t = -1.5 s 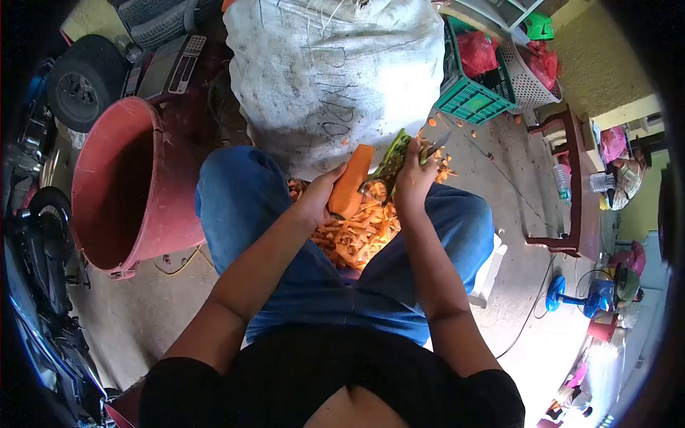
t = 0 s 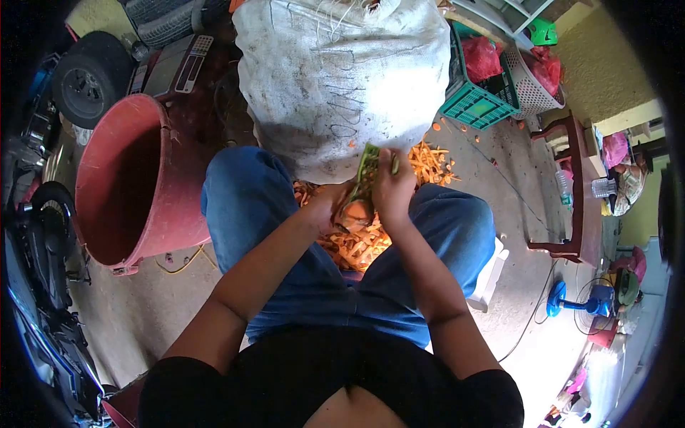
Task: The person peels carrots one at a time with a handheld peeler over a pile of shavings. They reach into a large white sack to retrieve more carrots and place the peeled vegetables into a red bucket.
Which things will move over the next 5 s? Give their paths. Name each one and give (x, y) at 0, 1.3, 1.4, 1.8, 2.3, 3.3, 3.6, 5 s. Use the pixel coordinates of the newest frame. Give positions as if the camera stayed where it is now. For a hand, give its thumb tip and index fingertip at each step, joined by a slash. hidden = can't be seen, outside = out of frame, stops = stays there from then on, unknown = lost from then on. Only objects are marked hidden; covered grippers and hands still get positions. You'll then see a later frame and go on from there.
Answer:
large orange carrot: (355, 213) (357, 187) (359, 188) (373, 191) (361, 168) (347, 164) (344, 160) (364, 196)
green handheld peeler: (363, 181) (393, 202) (393, 201) (388, 220) (380, 202) (358, 211) (375, 202) (360, 237)
small paring knife: (395, 164) (388, 175) (387, 174) (390, 164) (392, 154) (372, 163) (374, 172) hidden
left hand: (352, 174)/(371, 184) (370, 189)/(365, 175) (371, 198)/(367, 179) (379, 213)/(381, 188) (350, 173)/(343, 145) (361, 171)/(351, 151) (352, 176)/(345, 159) (371, 207)/(372, 178)
right hand: (383, 152)/(380, 156) (387, 178)/(390, 170) (387, 176)/(389, 168) (360, 201)/(357, 187) (369, 166)/(357, 162) (354, 174)/(350, 172) (369, 176)/(373, 170) (333, 207)/(328, 197)

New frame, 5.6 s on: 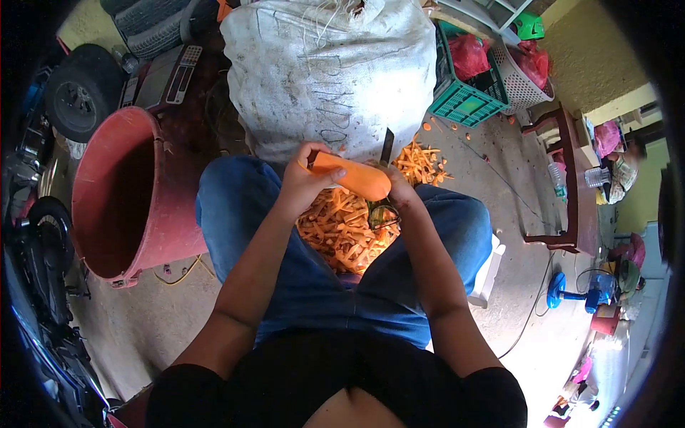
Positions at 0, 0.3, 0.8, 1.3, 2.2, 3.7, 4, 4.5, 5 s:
large orange carrot: (351, 175) (357, 178) (345, 176) (347, 180) (191, 150) hidden hidden hidden hidden
green handheld peeler: (379, 210) (384, 197) (374, 208) (372, 211) (365, 224) (399, 187) (400, 185) (399, 182) (401, 179)
small paring knife: (385, 153) (399, 149) (364, 173) (363, 179) (346, 199) (384, 159) (385, 157) (386, 153) (388, 152)
left hand: (340, 169)/(330, 153) (355, 194)/(351, 167) (354, 193)/(349, 166) (352, 198)/(352, 168) (215, 161)/(193, 135) (336, 40)/(337, 39) (330, 41)/(328, 40) (345, 21)/(337, 11) (320, 28)/(351, 40)
right hand: (371, 165)/(358, 164) (380, 159)/(371, 158) (365, 181)/(373, 174) (364, 183)/(369, 169) (358, 205)/(361, 197) (393, 167)/(394, 162) (395, 166)/(396, 161) (395, 163)/(396, 158) (396, 162)/(397, 154)

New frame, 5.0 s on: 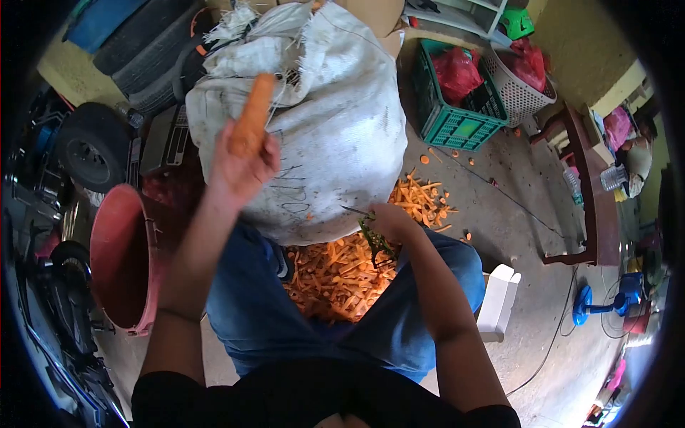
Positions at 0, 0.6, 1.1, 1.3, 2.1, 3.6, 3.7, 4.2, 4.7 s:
tapered orange carrot: (252, 118) (311, 219) (321, 251) (320, 253) (327, 267) (315, 242) (324, 266) (321, 251) (317, 253)
green handheld peeler: (376, 240) (375, 226) (316, 230) (317, 228) (388, 183) (326, 219) (393, 183) (326, 224) (322, 227)
small paring knife: (360, 212) (411, 188) (354, 197) (348, 194) (417, 177) (354, 191) (420, 172) (355, 193) (353, 192)
left hand: (233, 121)/(266, 124) (294, 211)/(323, 216) (315, 225)/(331, 228) (311, 225)/(330, 227) (322, 243)/(337, 254) (309, 218)/(329, 226) (324, 245)/(337, 263) (315, 225)/(332, 234) (313, 224)/(331, 237)
right hand: (367, 223)/(371, 212) (379, 200)/(377, 196) (327, 198)/(327, 202) (329, 194)/(332, 195) (408, 163)/(406, 171) (340, 189)/(344, 192) (406, 167)/(402, 176) (341, 191)/(344, 195) (331, 193)/(335, 197)

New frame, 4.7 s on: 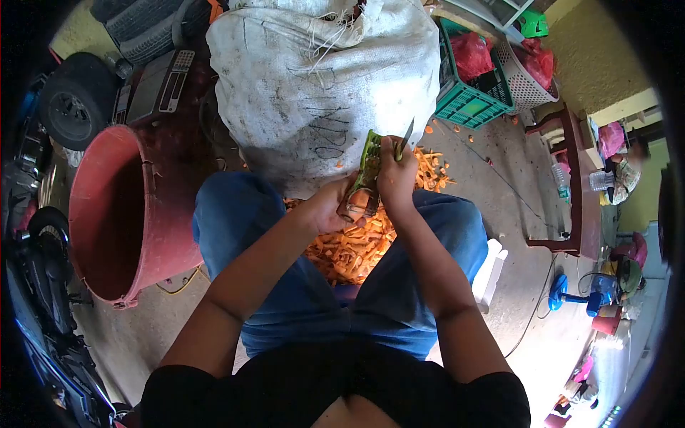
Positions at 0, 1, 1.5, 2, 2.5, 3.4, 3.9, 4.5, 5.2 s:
tapered orange carrot: (358, 201) (357, 196) (362, 203) (368, 228) (359, 207) (379, 237) (358, 203) (358, 190) (369, 208)
green handheld peeler: (366, 173) (395, 163) (435, 148) (424, 139) (365, 176) (436, 144) (363, 175) (392, 160) (418, 140)
small paring knife: (405, 141) (438, 140) (468, 141) (452, 137) (395, 152) (465, 140) (400, 146) (433, 136) (447, 134)
left hand: (355, 170)/(374, 185) (355, 173)/(370, 184) (365, 181)/(375, 192) (373, 198)/(385, 215) (356, 172)/(374, 179) (384, 213)/(392, 233) (349, 170)/(367, 173) (359, 168)/(372, 171) (371, 185)/(387, 199)
right hand: (384, 139)/(381, 144) (417, 133)/(407, 139) (459, 128)/(450, 131) (444, 124)/(441, 125) (380, 144)/(378, 148) (457, 127)/(450, 129) (381, 145)/(379, 149) (413, 132)/(406, 136) (441, 123)/(434, 128)

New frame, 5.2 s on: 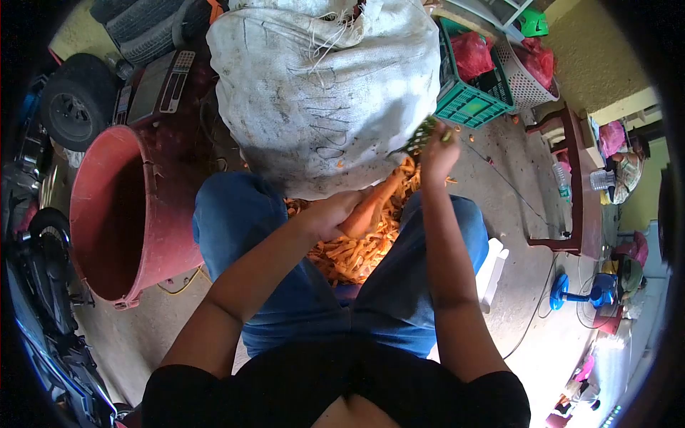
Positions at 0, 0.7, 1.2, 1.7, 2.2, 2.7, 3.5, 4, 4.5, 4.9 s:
tapered orange carrot: (369, 208) (367, 210) (357, 187) (370, 207) (352, 178) (368, 201) (340, 165) (363, 187) (353, 169) (350, 162)
green handheld peeler: (418, 139) (407, 143) (379, 162) (435, 140) (375, 166) (435, 145) (368, 199) (370, 219) (377, 198) (370, 198)
small paring knife: (447, 134) (442, 128) (420, 136) (468, 137) (421, 139) (468, 140) (359, 163) (373, 152) (387, 142) (376, 164)
left hand: (371, 184)/(387, 199) (369, 204)/(375, 217) (354, 167)/(368, 176) (370, 185)/(381, 201) (352, 160)/(369, 167) (373, 182)/(379, 192) (348, 170)/(343, 158) (377, 199)/(377, 181) (349, 178)/(345, 158) (350, 180)/(350, 159)
right hand: (441, 122)/(434, 128) (430, 125)/(426, 130) (401, 133)/(392, 137) (461, 125)/(454, 128) (399, 135)/(390, 139) (456, 128)/(447, 130) (364, 175)/(370, 166) (344, 187)/(342, 175) (369, 160)/(362, 158) (368, 166)/(369, 160)

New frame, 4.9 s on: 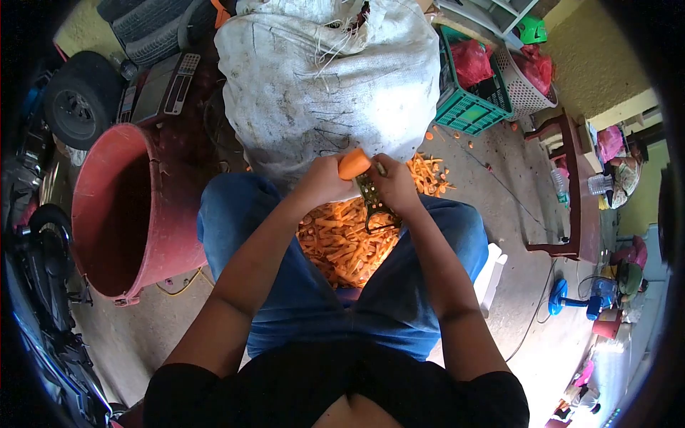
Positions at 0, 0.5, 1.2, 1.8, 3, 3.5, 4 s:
tapered orange carrot: (352, 165) (352, 161) (354, 167) (353, 177) (313, 144) (269, 141) (108, 215)
green handheld peeler: (371, 200) (371, 205) (371, 202) (375, 197) (376, 187) (374, 194) (363, 208)
small paring knife: (378, 167) (364, 167) (366, 171) (372, 164) (368, 154) (360, 163) (348, 182)
left hand: (352, 182)/(352, 162) (352, 177)/(350, 159) (353, 182)/(352, 165) (361, 191)/(362, 178) (329, 153)/(322, 141) (292, 149)/(283, 134) (110, 214)/(93, 202)
right hand: (370, 168)/(371, 163) (365, 175)/(371, 170) (371, 175)/(376, 170) (376, 174)/(381, 176) (374, 165)/(386, 153) (371, 178)/(375, 163) (356, 192)/(357, 182)

